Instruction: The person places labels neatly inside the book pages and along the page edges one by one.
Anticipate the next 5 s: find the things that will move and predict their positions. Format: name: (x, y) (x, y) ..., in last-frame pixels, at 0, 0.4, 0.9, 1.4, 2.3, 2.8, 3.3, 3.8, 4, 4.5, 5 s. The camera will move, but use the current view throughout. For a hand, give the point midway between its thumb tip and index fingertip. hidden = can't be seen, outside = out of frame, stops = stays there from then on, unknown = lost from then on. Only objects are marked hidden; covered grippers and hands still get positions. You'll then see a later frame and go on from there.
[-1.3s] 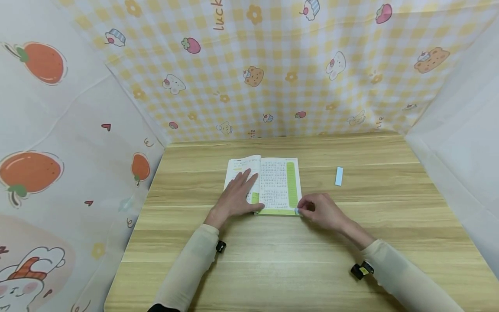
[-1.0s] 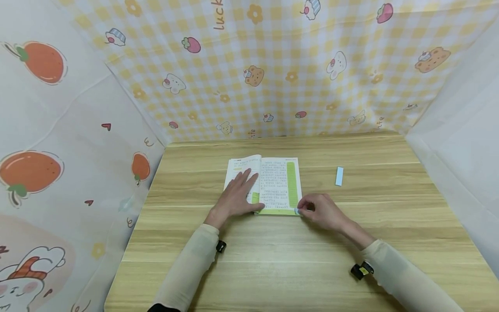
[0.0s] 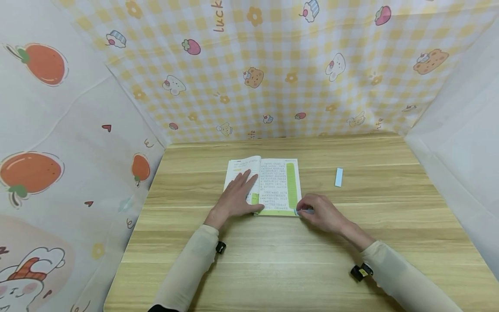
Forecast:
right hand: (295, 214) (295, 216) (295, 217) (296, 218) (296, 217) (296, 218) (296, 217) (296, 217) (296, 217) (294, 222) (295, 227)

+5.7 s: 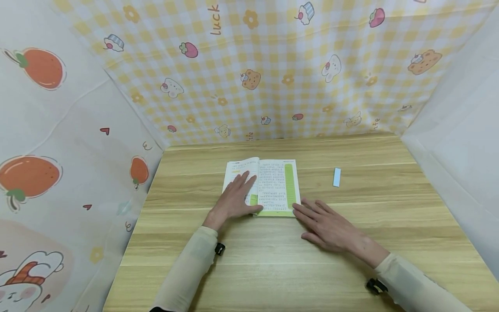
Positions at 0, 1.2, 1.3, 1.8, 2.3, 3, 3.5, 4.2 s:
right hand: (295, 225) (303, 202) (302, 200) (299, 186) (293, 172) (289, 166) stops

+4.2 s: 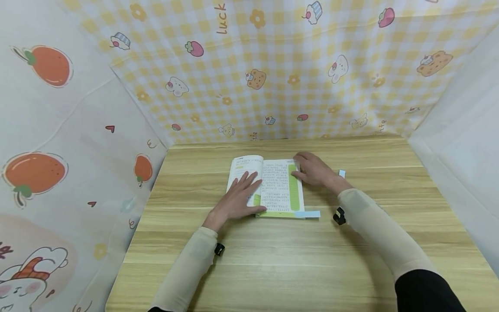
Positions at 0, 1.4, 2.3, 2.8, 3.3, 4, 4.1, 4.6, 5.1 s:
light blue sticky label: (307, 214) (306, 212) (292, 211) (265, 209) hidden hidden hidden hidden hidden
right hand: (291, 165) (283, 168) (277, 176) (270, 179) unknown

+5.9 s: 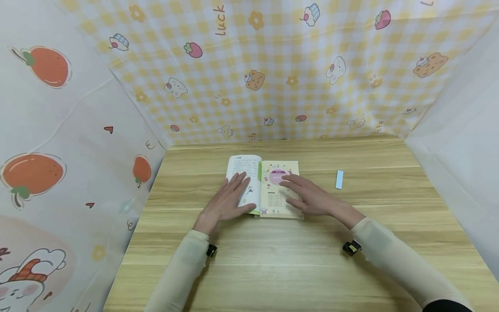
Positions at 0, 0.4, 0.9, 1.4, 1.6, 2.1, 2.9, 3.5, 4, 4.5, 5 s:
right hand: (281, 193) (301, 189) (321, 183) (341, 180) (346, 179) (352, 176) (342, 175) (339, 174) stops

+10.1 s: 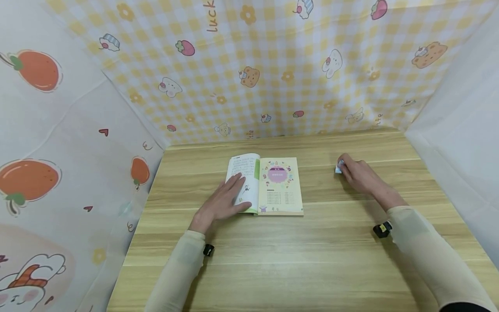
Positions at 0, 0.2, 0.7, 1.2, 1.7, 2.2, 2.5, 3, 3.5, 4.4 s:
right hand: (338, 165) (339, 164) (339, 164) (335, 174) (336, 178) (335, 176) (335, 175) (335, 173) stops

